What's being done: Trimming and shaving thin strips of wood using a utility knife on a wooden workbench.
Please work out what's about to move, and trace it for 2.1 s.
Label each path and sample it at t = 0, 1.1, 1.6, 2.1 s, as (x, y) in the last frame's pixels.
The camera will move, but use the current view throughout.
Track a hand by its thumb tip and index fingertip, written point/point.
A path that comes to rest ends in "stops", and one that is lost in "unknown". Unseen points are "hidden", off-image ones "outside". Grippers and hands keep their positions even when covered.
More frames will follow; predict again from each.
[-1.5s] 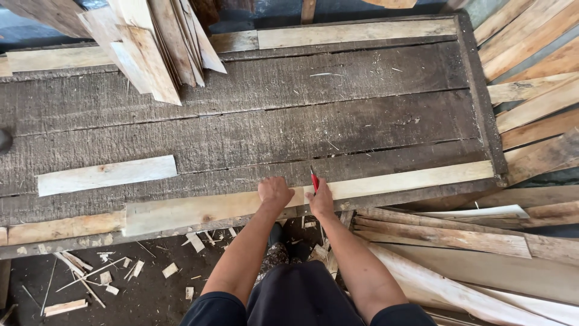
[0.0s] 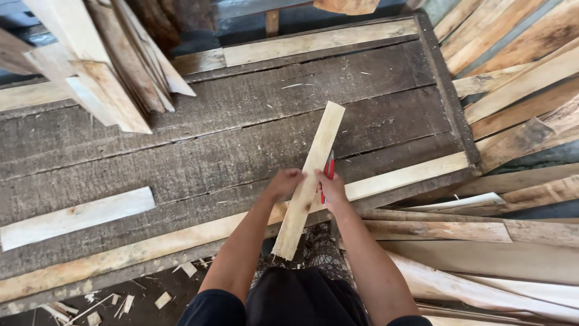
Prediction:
short pale wood strip: (309, 181) (405, 89) (409, 86) (412, 86)
red utility knife: (330, 169) (409, 104) (411, 100) (414, 99)
left hand: (304, 170)/(305, 178) (382, 136)/(383, 125) (383, 135)/(385, 120) (384, 135)/(385, 119)
right hand: (316, 171)/(318, 174) (401, 108)/(413, 97) (405, 106)/(418, 93) (409, 103)/(420, 92)

